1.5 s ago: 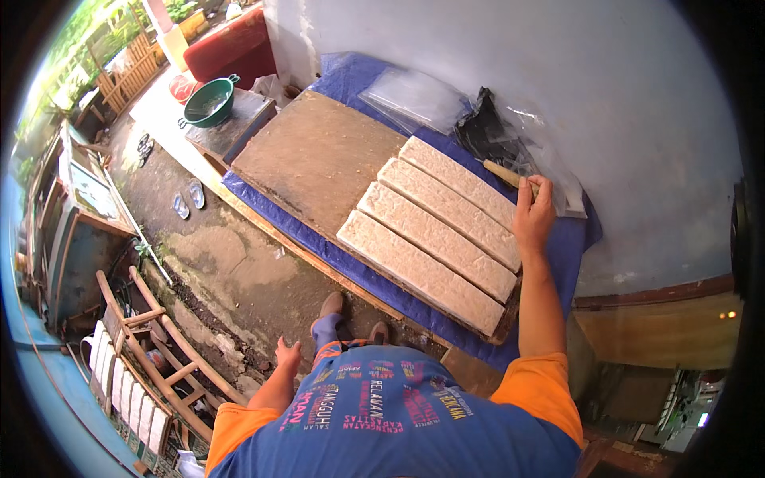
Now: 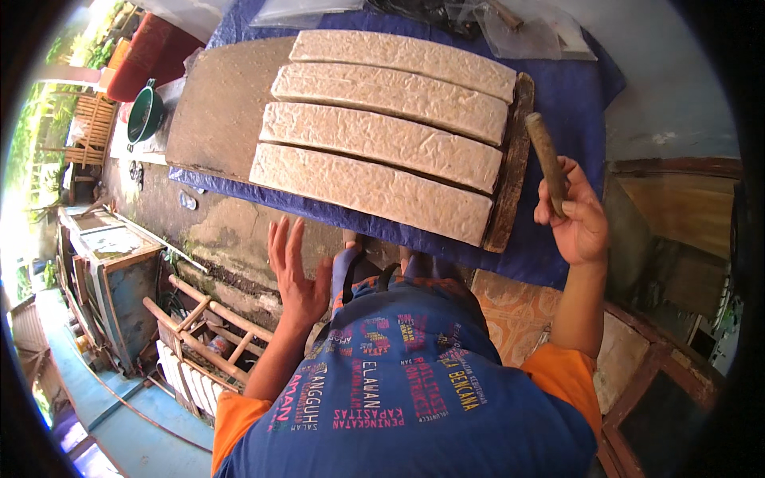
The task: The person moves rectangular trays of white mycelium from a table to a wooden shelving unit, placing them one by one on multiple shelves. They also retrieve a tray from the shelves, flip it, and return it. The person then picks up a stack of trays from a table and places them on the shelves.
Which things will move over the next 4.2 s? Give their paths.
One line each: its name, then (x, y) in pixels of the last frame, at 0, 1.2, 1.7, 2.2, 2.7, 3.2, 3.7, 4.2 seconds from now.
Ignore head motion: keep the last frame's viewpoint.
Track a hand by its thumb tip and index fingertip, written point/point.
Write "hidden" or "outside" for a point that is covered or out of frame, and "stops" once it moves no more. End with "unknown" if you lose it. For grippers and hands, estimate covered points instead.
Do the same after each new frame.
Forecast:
wooden-handled awl: (546, 161) (494, 167) (486, 168) (511, 202) (506, 206) (506, 206) (492, 202) (525, 160)
left hand: (329, 257)/(303, 221) (467, 238)/(461, 177) unknown
right hand: (574, 183)/(554, 163) (512, 180)/(500, 144) (504, 177)/(496, 152) (525, 214)/(520, 185) (523, 217)/(518, 190) (524, 219)/(520, 190) (512, 213)/(505, 184) (521, 170)/(531, 143)

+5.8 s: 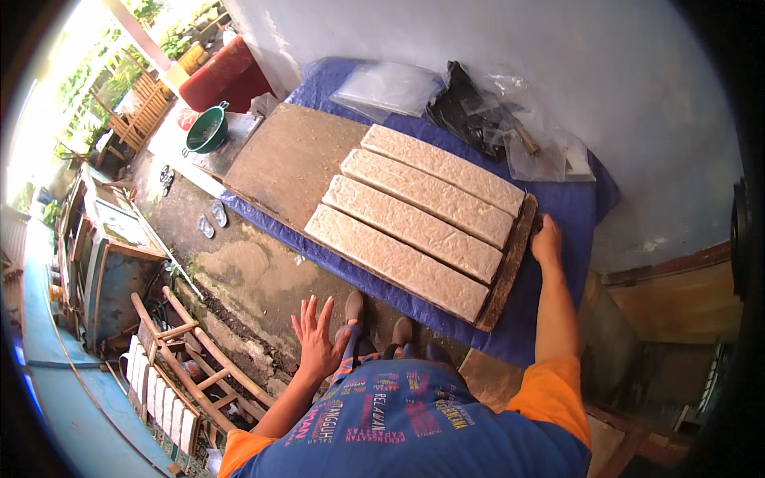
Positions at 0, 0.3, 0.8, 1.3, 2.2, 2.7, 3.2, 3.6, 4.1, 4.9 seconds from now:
wooden-handled awl: (537, 225) hidden hidden hidden hidden (543, 239) stops
right hand: (539, 225)/(545, 214) (482, 176)/(497, 153) (433, 170)/(442, 143) (387, 214)/(390, 188) (531, 285)/(521, 299) (524, 288)/(510, 296) (514, 316)/(500, 321) (466, 433)/(467, 435) (487, 431)/(486, 429) (560, 423)/(555, 428)

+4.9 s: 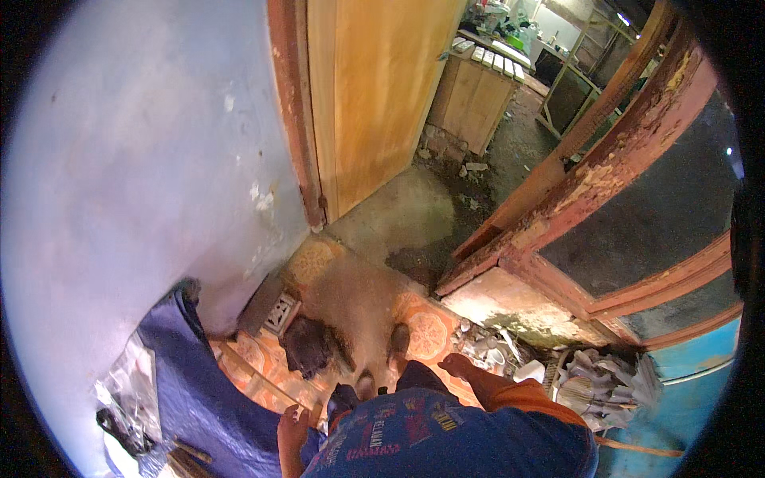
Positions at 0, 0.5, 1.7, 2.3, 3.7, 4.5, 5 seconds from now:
left hand: (306, 412)/(297, 408) (332, 307)/(319, 303) (363, 170)/(359, 174) (408, 149)/(404, 152) (487, 137)/(484, 140) (535, 142)/(529, 142) (564, 143)/(561, 147)
right hand: (437, 368)/(445, 366) (440, 301)/(443, 303) (451, 209)/(452, 222) (484, 197)/(480, 205) (553, 199)/(552, 205) (622, 197)/(620, 198) (686, 175)/(685, 190)

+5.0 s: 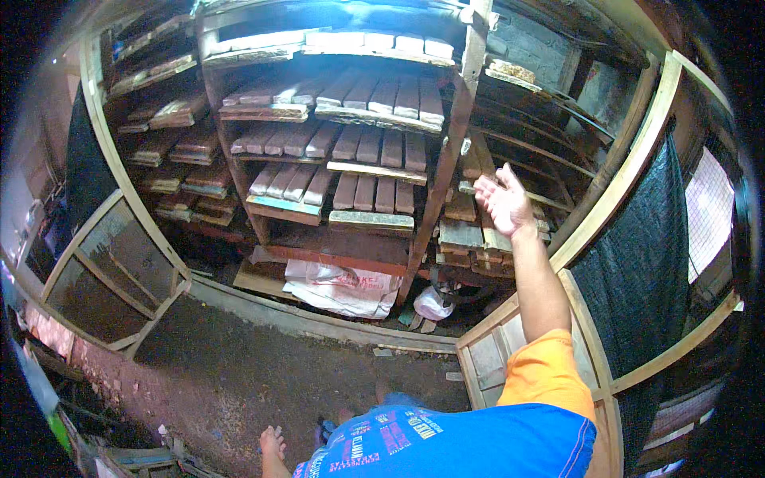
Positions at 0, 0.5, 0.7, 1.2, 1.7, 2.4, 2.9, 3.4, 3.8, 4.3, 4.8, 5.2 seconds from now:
narrow plank with a single tempeh slab: (512, 74) (512, 74) (511, 73) (512, 73) (518, 76) (546, 102) (562, 164) (546, 191) (528, 164) (507, 135) (495, 123) (497, 137)
left hand: (269, 426)/(273, 426) (282, 430)/(287, 434) (283, 421)/(288, 425) (286, 412)/(292, 417) (290, 415)/(297, 421) (285, 419)/(291, 428) (278, 407)/(282, 417) (281, 403)/(285, 412) (282, 406)/(288, 415) (288, 402)/(295, 410) (295, 407)/(302, 416) (295, 422)/(303, 425)
right hand: (510, 167)/(493, 171) (522, 79)/(509, 93) (515, 71)/(505, 75) (507, 74)/(500, 71) (526, 82)/(521, 79) (583, 135)/(576, 128) (614, 245)/(607, 225) (579, 270)/(575, 250) (547, 222)/(542, 216) (512, 171)/(508, 164) (495, 151)/(494, 145) (504, 155)/(499, 148)

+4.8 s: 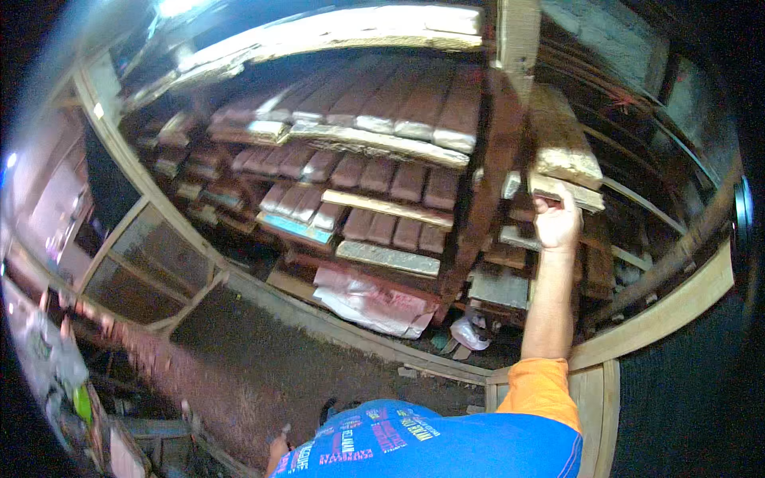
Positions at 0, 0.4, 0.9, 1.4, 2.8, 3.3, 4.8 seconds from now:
narrow plank with a single tempeh slab: (562, 146) (563, 169) (571, 171) (571, 171) hidden hidden hidden
left hand: (286, 429)/(291, 437) (285, 441)/(292, 444) (260, 426)/(263, 430) (242, 436)/(250, 439) (175, 353)/(180, 358) (166, 279)/(169, 282) (206, 170)/(214, 170)
right hand: (558, 188)/(559, 176) (571, 194)/(565, 180) (437, 344)/(435, 346) (339, 351)/(341, 349) (249, 273)/(254, 276) (210, 201)/(215, 206) (235, 177)/(238, 180)

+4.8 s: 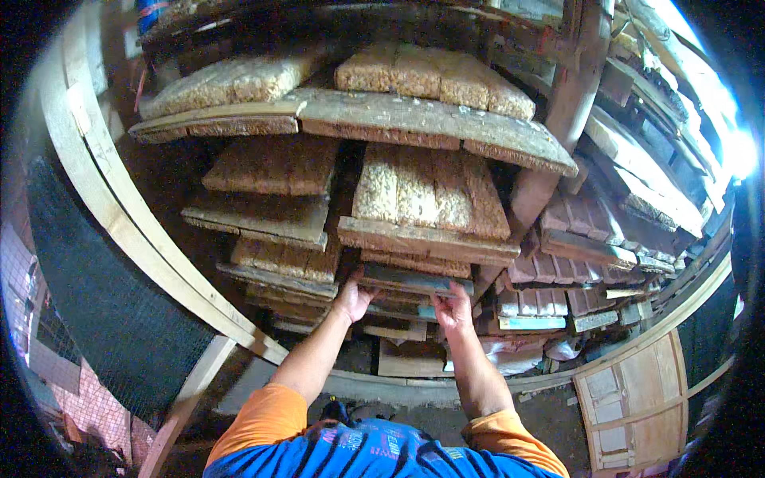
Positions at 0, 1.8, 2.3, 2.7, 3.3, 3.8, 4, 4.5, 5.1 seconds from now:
blue-edged wooden tray with four soybean tempeh slabs: (415, 268) (421, 303) (423, 312) (424, 318) (440, 369) (456, 420) (463, 441) (468, 449) (471, 475)
left hand: (360, 270)/(365, 266) (369, 308)/(390, 310) (379, 300)/(401, 302) (378, 313)/(402, 316) (379, 360)/(413, 362) (404, 419)/(429, 422) (417, 444)/(441, 449) (424, 452)/(441, 456) (408, 449)/(438, 454)
right hand: (452, 282)/(447, 284) (459, 391)/(457, 392) (454, 412)/(449, 413) (460, 425)/(456, 423) (493, 461)/(491, 436) outside outside outside outside

